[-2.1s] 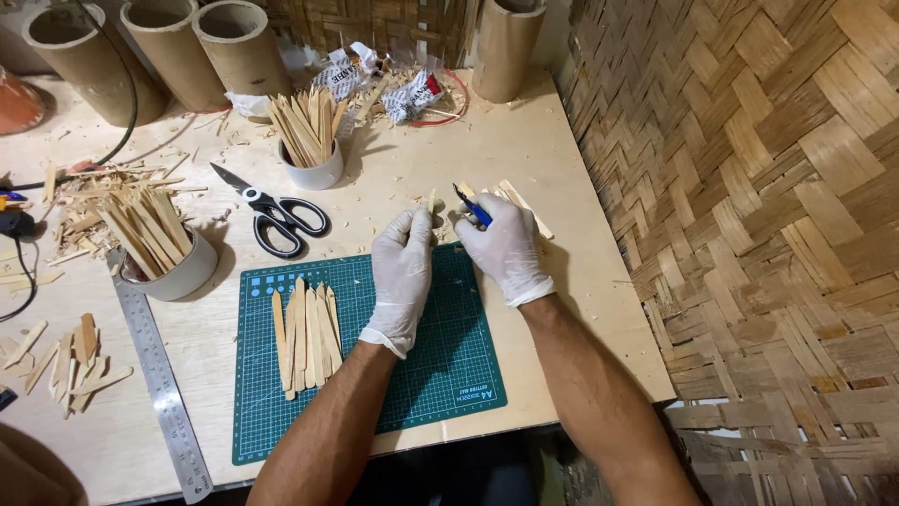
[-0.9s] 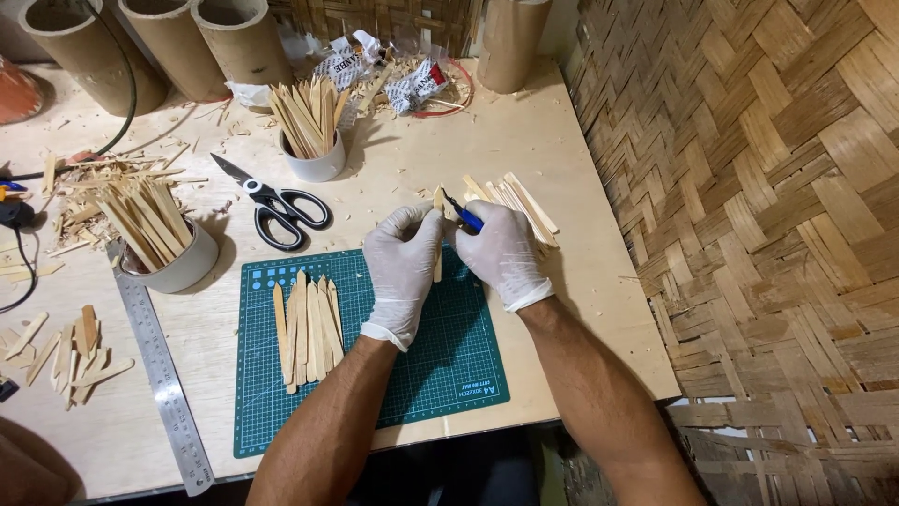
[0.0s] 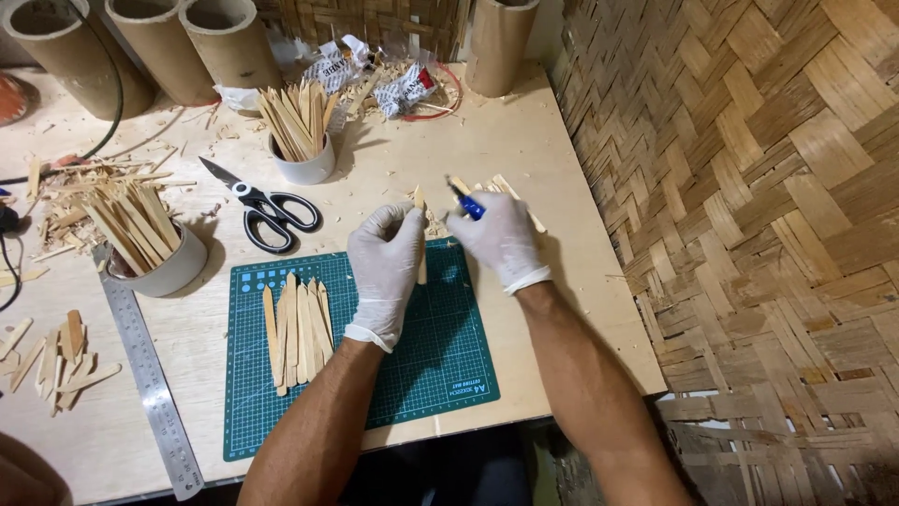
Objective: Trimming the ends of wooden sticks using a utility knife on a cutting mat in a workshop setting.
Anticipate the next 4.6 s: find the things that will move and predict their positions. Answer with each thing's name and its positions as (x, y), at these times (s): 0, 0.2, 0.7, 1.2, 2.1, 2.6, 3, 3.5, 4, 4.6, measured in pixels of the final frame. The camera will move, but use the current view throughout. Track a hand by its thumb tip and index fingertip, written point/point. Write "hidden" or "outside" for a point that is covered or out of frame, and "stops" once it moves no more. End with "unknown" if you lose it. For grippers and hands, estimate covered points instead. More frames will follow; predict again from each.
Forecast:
blue-handled cutting pliers: (468, 204) (506, 193) (503, 208) (496, 207) (467, 218) (469, 218) (469, 217) (456, 209) (471, 207) (456, 218)
flat wooden craft stick: (420, 235) (409, 222) (354, 273) (300, 322) stops
flat wooden craft stick: hidden hidden hidden (469, 220) (441, 235) (442, 239) (443, 240) (437, 236) (427, 217) (427, 218)
left hand: (425, 208)/(428, 207) (411, 206)/(410, 202) (371, 261)/(344, 247) (456, 217)/(447, 201) (444, 215)/(438, 198) (447, 221)/(441, 202) (447, 222)/(443, 204) (439, 216)/(441, 210) (435, 208)/(432, 195) (452, 204)/(438, 189)
right hand: (449, 215)/(460, 224) (493, 209)/(502, 220) (508, 242)/(508, 223) (477, 244)/(490, 245) (441, 236)/(458, 237) (443, 231)/(461, 238) (449, 231)/(470, 243) (454, 218)/(461, 233) (456, 217)/(466, 225) (434, 221)/(449, 229)

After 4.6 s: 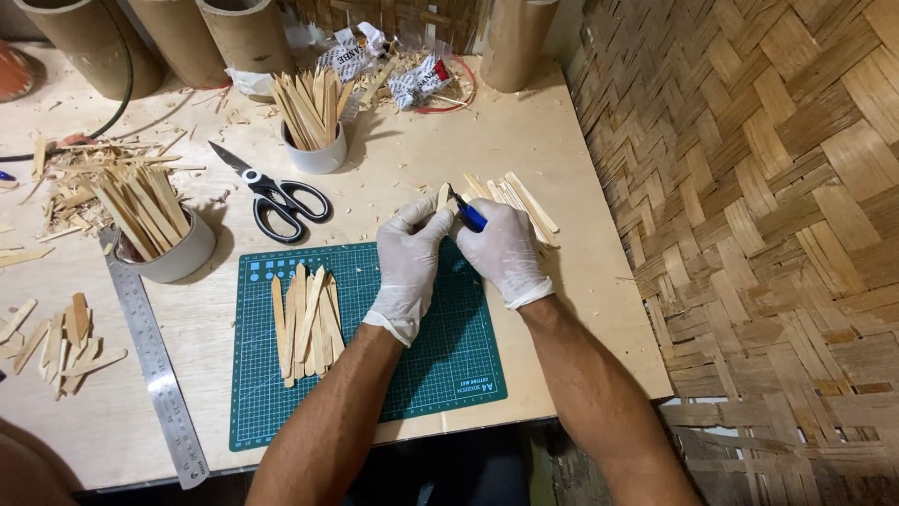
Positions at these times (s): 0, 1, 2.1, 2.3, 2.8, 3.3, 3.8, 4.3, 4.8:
blue-handled cutting pliers: (469, 214) (469, 213) (473, 207) (474, 210) (470, 213) (463, 208) (482, 203) (503, 210) (511, 205)
flat wooden craft stick: (441, 214) (446, 216) (446, 210) (444, 209) (443, 212) (441, 214) (443, 211) (384, 263) (329, 313)
left hand: (467, 200)/(453, 184) (464, 210)/(450, 190) (460, 203)/(447, 190) (456, 205)/(447, 191) (456, 205)/(450, 194) (456, 203)/(446, 191) (458, 204)/(447, 192) (369, 270)/(348, 269) (464, 221)/(460, 199)
right hand: (446, 216)/(461, 225) (460, 224)/(469, 228) (454, 213)/(463, 214) (453, 219)/(458, 220) (454, 220)/(464, 224) (463, 217)/(464, 230) (458, 208)/(463, 203) (508, 233)/(506, 229) (514, 227)/(514, 230)

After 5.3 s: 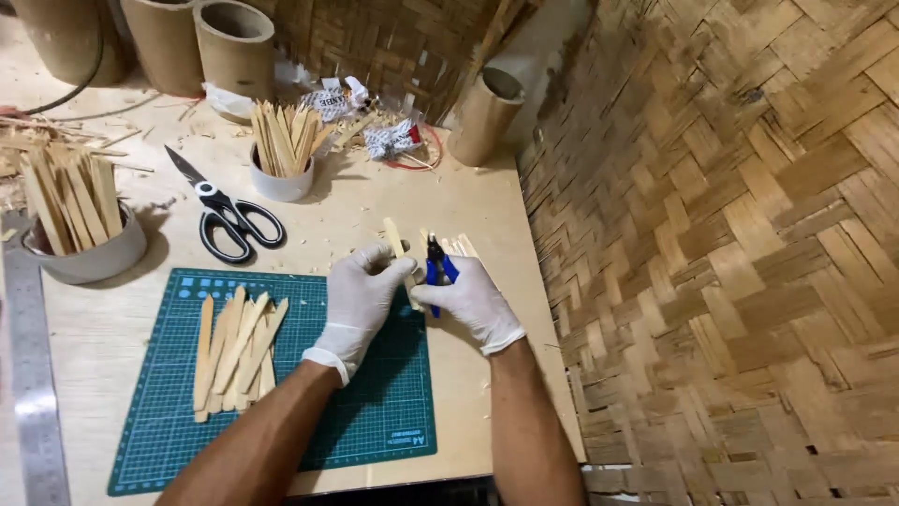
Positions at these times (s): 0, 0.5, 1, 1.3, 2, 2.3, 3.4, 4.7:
blue-handled cutting pliers: (438, 267) (434, 262) (431, 272) (449, 264) (448, 261) (429, 270) (402, 400) (411, 290)
flat wooden craft stick: (402, 261) (403, 270) (397, 273) (415, 261) (387, 251) (385, 265) (365, 402) (380, 284)
flat wooden craft stick: hidden (371, 251) (380, 290) (382, 311) (400, 325) stops
left hand: (421, 263)/(408, 264) (398, 243)/(397, 240) (400, 247)/(401, 238) (402, 274)/(396, 251) (393, 241)/(395, 237) (395, 262)/(398, 252) (375, 403)/(374, 375) (391, 295)/(397, 290)
right hand: (409, 286)/(420, 278) (395, 287)/(406, 280) (392, 303)/(402, 293) (414, 299)/(423, 290) (411, 278)/(424, 285) (402, 279)/(411, 289) (383, 408)/(389, 401) (398, 298)/(411, 311)

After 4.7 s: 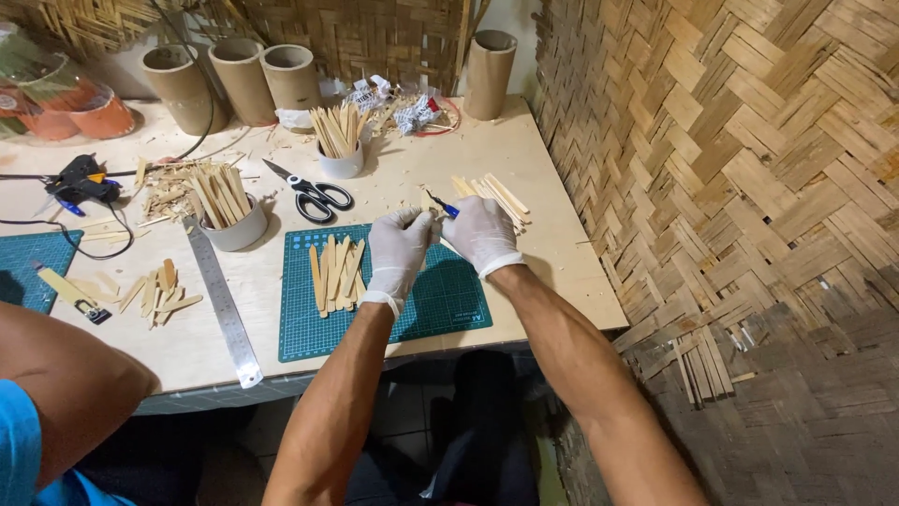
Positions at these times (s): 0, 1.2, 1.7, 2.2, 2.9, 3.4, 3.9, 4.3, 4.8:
blue-handled cutting pliers: (447, 208) (464, 229) (466, 229) (463, 227) (462, 221) (452, 211) (449, 220) (471, 239) (479, 230)
flat wooden craft stick: (424, 211) (435, 237) (437, 245) (435, 244) (439, 245) (430, 222) (406, 220) (352, 239) hidden
flat wooden craft stick: (449, 246) (449, 246) (449, 246) (449, 246) (449, 246) (449, 246) (449, 246) (445, 243) (448, 221)
left hand: (434, 217)/(438, 214) (446, 222)/(441, 215) (449, 221)/(442, 215) (447, 223)/(440, 217) (448, 219)/(443, 216) (440, 205)/(435, 209) (411, 219)/(411, 209) (357, 241)/(353, 235) (417, 243)/(409, 235)
right hand: (437, 214)/(451, 227) (453, 233)/(458, 237) (452, 232)/(463, 241) (454, 228)/(461, 238) (457, 226)/(464, 236) (446, 217)/(454, 229) (432, 230)/(438, 242) (469, 254)/(473, 254) (463, 255)/(468, 257)

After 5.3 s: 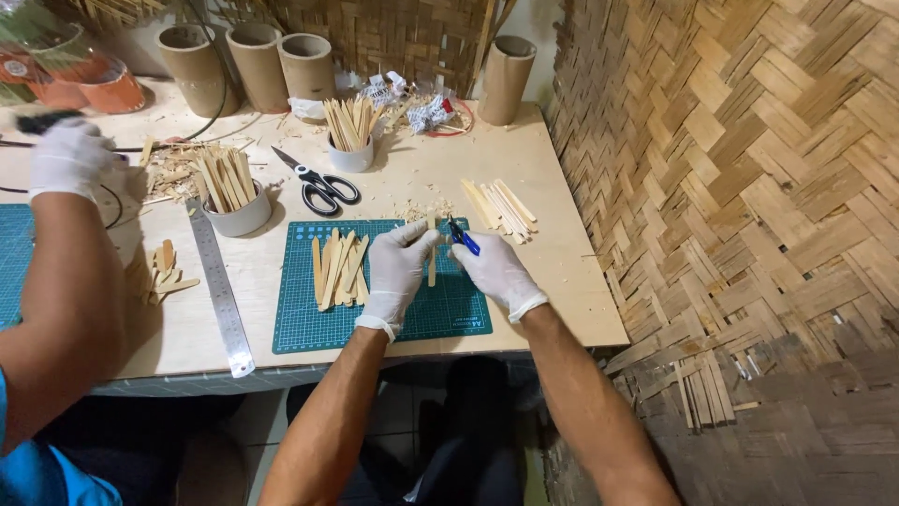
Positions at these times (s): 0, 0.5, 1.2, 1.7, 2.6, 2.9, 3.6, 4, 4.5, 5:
blue-handled cutting pliers: (464, 239) (464, 241) (468, 240) (467, 240) (468, 232) (464, 227) (461, 223) (465, 226) (468, 223) (472, 220)
flat wooden craft stick: (433, 249) (435, 257) (440, 258) (439, 261) (448, 256) (446, 251) (439, 228) stops
left hand: (443, 232)/(434, 223) (448, 242)/(442, 225) (453, 239)/(448, 222) (448, 244)/(449, 224) (451, 236)/(452, 229) (452, 231)/(454, 228) stops
right hand: (449, 249)/(453, 262) (456, 240)/(453, 238) (456, 245)/(457, 242) (459, 245)/(462, 252) (467, 246)/(466, 257) (465, 241)/(469, 247) (454, 240)/(458, 247) (453, 238)/(462, 249) (467, 233)/(473, 244) (455, 230)/(466, 245)

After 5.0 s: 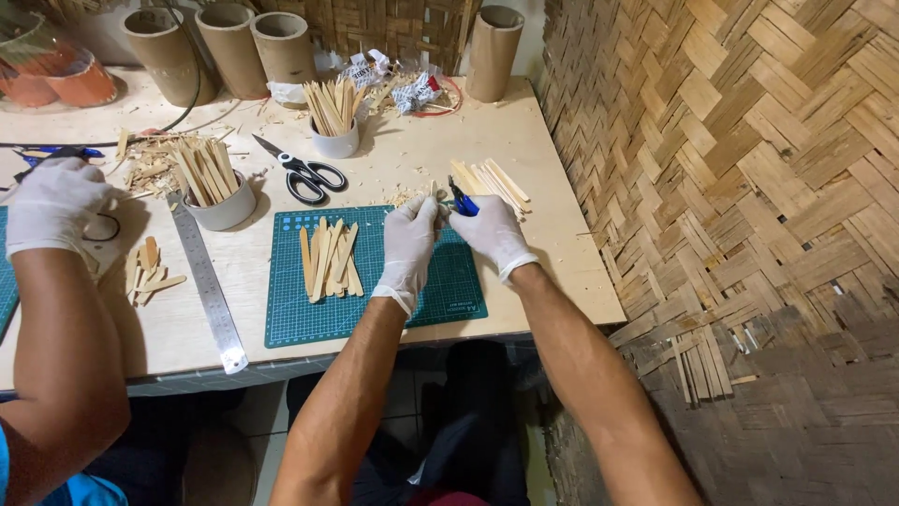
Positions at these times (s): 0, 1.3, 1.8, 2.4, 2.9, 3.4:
blue-handled cutting pliers: (462, 201) (458, 210) (461, 209) (457, 207) (459, 204) (479, 195)
flat wooden craft stick: (433, 209) (436, 229) (438, 230) (437, 231) (439, 228) (391, 241)
left hand: (436, 204)/(446, 205) (449, 204)/(441, 192) (450, 204)/(441, 193) (447, 205)/(441, 198) (451, 205)/(447, 200) (407, 209)/(402, 204)
right hand: (445, 213)/(457, 227) (456, 222)/(456, 233) (463, 221)/(459, 233) (463, 223)/(459, 233) (463, 216)/(461, 224) (461, 211)/(463, 219)

